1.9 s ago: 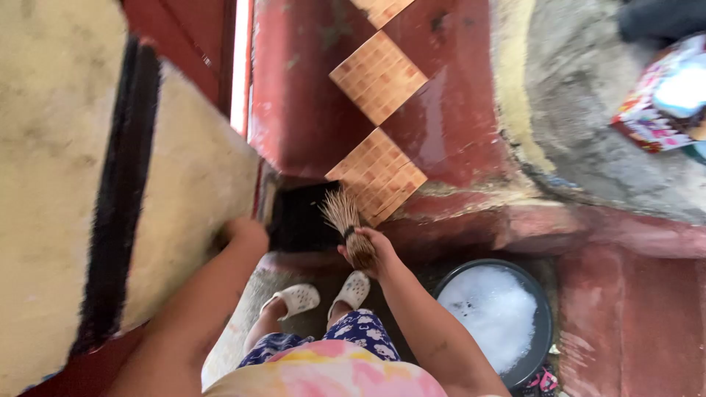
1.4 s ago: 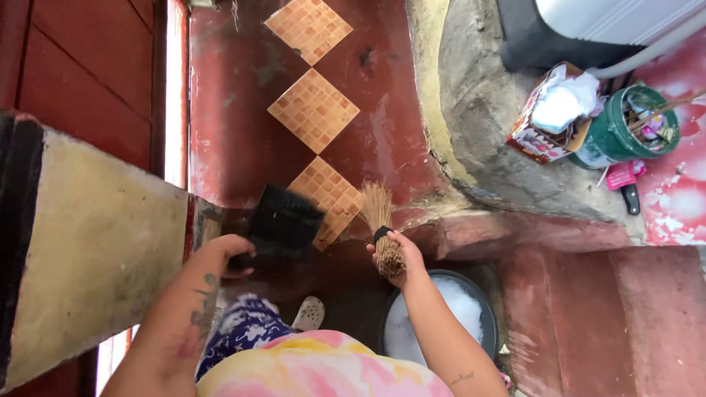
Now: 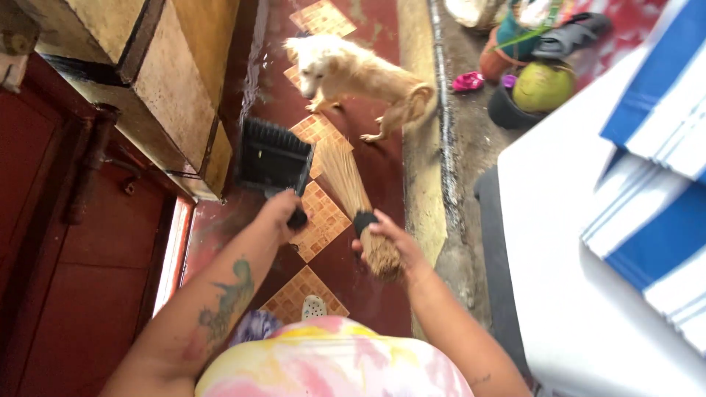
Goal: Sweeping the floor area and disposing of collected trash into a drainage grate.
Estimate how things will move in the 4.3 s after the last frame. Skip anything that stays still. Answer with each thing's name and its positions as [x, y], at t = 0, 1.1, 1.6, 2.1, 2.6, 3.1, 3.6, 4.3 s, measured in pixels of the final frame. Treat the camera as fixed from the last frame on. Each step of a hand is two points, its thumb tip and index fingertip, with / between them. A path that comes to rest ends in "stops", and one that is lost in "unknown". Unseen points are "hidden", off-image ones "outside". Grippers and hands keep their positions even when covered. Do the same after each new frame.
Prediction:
stick broom with black binding: [357, 210] outside outside outside outside outside outside outside
black long-handled dustpan: [274, 161] outside outside outside outside outside outside outside
left hand: [304, 205]/[296, 192] outside outside outside outside outside outside outside
right hand: [375, 229]/[370, 213] outside outside outside outside outside outside outside

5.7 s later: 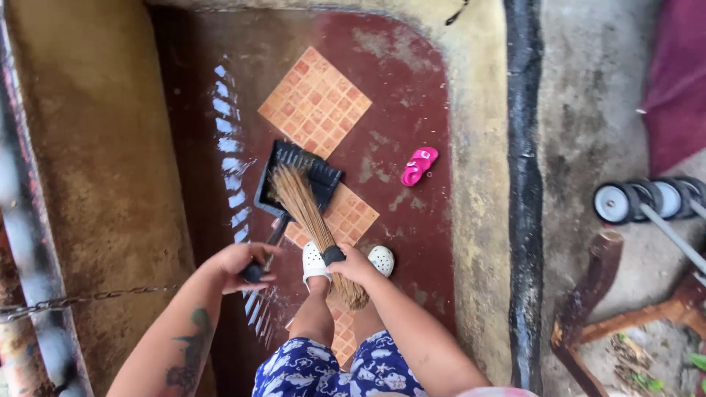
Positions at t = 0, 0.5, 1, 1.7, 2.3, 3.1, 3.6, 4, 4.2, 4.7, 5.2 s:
stick broom with black binding: [318, 234] [398, 169] [424, 141] [448, 117] [476, 166] [572, 190] [539, 247] [561, 266] [524, 256] [433, 225] [424, 225]
black long-handled dustpan: [298, 184] [328, 140] [373, 100] [362, 105] [362, 105] [362, 105] [362, 105] [362, 105] [362, 105] [362, 96] [357, 105]
small pink sandal: [419, 165] [419, 165] [419, 165] [418, 163] [436, 225] [474, 351] [599, 323] [588, 292] stops
brown dog droppings: hidden [335, 159] hidden hidden [371, 120] [371, 120] [371, 120] [371, 120] [371, 120] [362, 101] [353, 110]
left hand: [260, 260]/[277, 248] [368, 186]/[362, 206] [398, 132]/[398, 107] [449, 134]/[452, 99] [476, 166]/[480, 149] [562, 192]/[579, 168] [536, 262]/[547, 229] [548, 282]/[575, 257] [509, 294]/[540, 266] [354, 84]/[345, 69] [305, 162]/[319, 144]
right hand: [328, 269]/[331, 247] [393, 193]/[402, 172] [443, 133]/[422, 137] [409, 180]/[406, 179] [437, 227]/[452, 222] [474, 353]/[478, 348] [616, 357]/[624, 359] [573, 299]/[552, 297] [524, 265]/[500, 251] [412, 229]/[406, 230] [395, 232]/[395, 235]

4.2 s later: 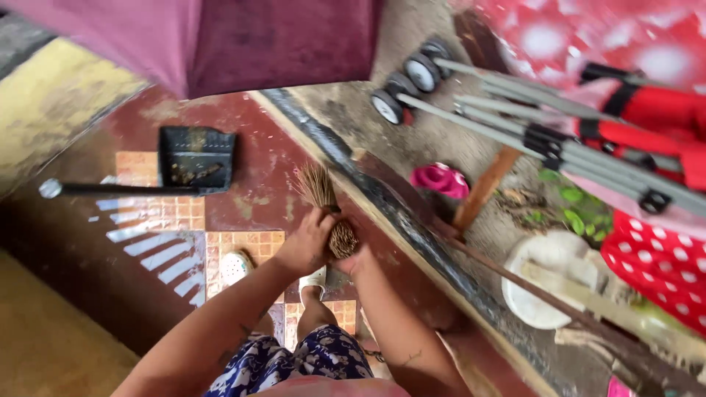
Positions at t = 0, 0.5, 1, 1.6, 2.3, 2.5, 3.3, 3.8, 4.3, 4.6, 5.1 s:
stick broom with black binding: [328, 212] [289, 223] [283, 229] [243, 203] [137, 162] [126, 167] [183, 226] [135, 204] [155, 286] [27, 214] [230, 336]
black long-handled dustpan: [196, 160] [188, 156] [194, 164] [94, 255] [173, 309] [197, 319] [217, 319] [226, 318] [281, 311] [280, 311] [254, 319]
brown dog droppings: [194, 173] [175, 168] [181, 176] [95, 265] [166, 317] [190, 324] [210, 330] [220, 329] [275, 312] [274, 314] [248, 337]
left hand: [325, 254]/[330, 215] [93, 190]/[81, 182] [116, 271]/[129, 244] [102, 342]/[105, 324] [161, 380]/[163, 366] [203, 382]/[204, 374] outside outside [309, 373]/[305, 376] [301, 378]/[298, 381] outside
right hand: [344, 214]/[318, 217] [271, 241]/[273, 242] [261, 253]/[269, 253] [237, 236]/[256, 215] [170, 171]/[177, 165] [159, 191]/[167, 184] [221, 235]/[220, 223] [170, 220]/[176, 214] [171, 252]/[169, 255] [68, 210]/[63, 197] [231, 296]/[229, 296]

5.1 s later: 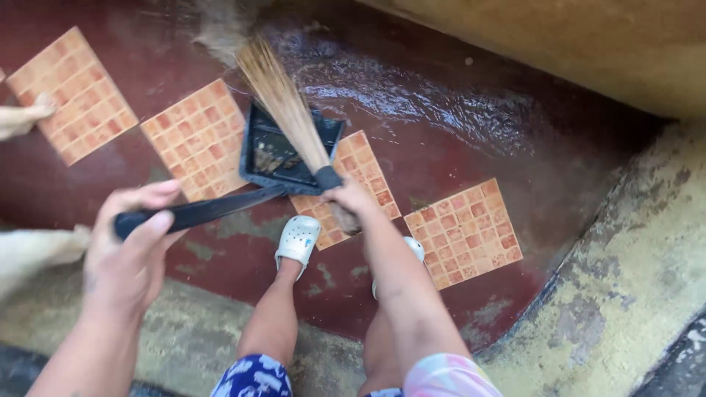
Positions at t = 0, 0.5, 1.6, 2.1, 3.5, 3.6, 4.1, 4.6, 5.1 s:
stick broom with black binding: [300, 135] [460, 205] [526, 265] [580, 222] [541, 214] [467, 186] [543, 260] [657, 396] outside
black long-handled dustpan: [289, 149] [259, 144] [573, 139] [495, 127] [352, 91] [355, 91] [363, 193] [501, 272] [612, 277]
brown dog droppings: [272, 161] [251, 162] [546, 150] [476, 137] [334, 104] [336, 104] [343, 219] [476, 287] [583, 294]
left hand: [162, 218]/[153, 203] [213, 192]/[203, 203] [461, 153]/[438, 177] [386, 185]/[365, 206] [268, 150]/[268, 153] [260, 170]/[270, 166] [306, 355]/[335, 317] [451, 360]/[472, 347] [491, 396]/[517, 369]
right hand: [323, 199]/[329, 181] [417, 220]/[420, 231] [486, 296]/[498, 295] [540, 250]/[545, 251] [489, 220]/[482, 228] [424, 205]/[444, 214] [535, 340]/[528, 314] outside outside

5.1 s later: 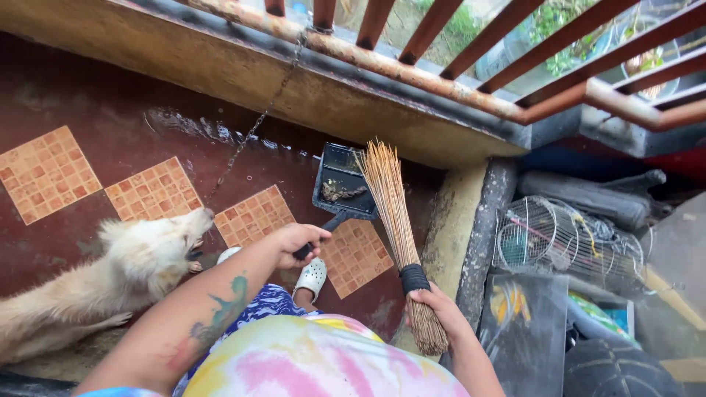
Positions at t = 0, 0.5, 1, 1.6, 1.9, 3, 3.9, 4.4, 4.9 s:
stick broom with black binding: [404, 248] [333, 197] [274, 196] [122, 89] [75, 45] outside outside outside outside
black long-handled dustpan: [346, 183] [208, 136] [90, 105] outside outside outside outside outside outside
brown dog droppings: [341, 192] [206, 151] [98, 123] hidden hidden outside outside hidden hidden
left hand: [319, 243]/[331, 235] [192, 195]/[209, 183] [116, 148]/[125, 137] outside outside outside outside outside outside
right hand: [415, 294]/[412, 288] [367, 236]/[364, 236] [302, 230]/[303, 232] [166, 109]/[172, 131] [117, 57]/[130, 82] outside outside outside outside

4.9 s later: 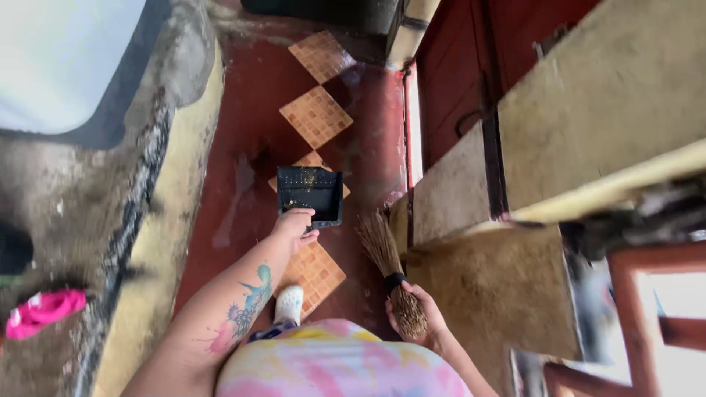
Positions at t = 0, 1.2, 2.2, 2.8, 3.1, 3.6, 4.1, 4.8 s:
stick broom with black binding: [392, 276] [395, 62] [403, 56] [393, 44] [394, 49] [380, 56] [397, 52] [388, 45]
black long-handled dustpan: [310, 197] [345, 15] outside outside outside outside stops
left hand: [310, 225]/[315, 213] [322, 26]/[328, 26] [375, 1]/[371, 6] outside/[372, 3] outside/[371, 5] outside outside outside
right hand: [405, 282]/[395, 294] [392, 68]/[389, 78] [393, 59]/[395, 64] [397, 47]/[394, 53] [390, 53]/[388, 59] [384, 63]/[382, 70] [399, 56]/[398, 61] [387, 52]/[382, 51]

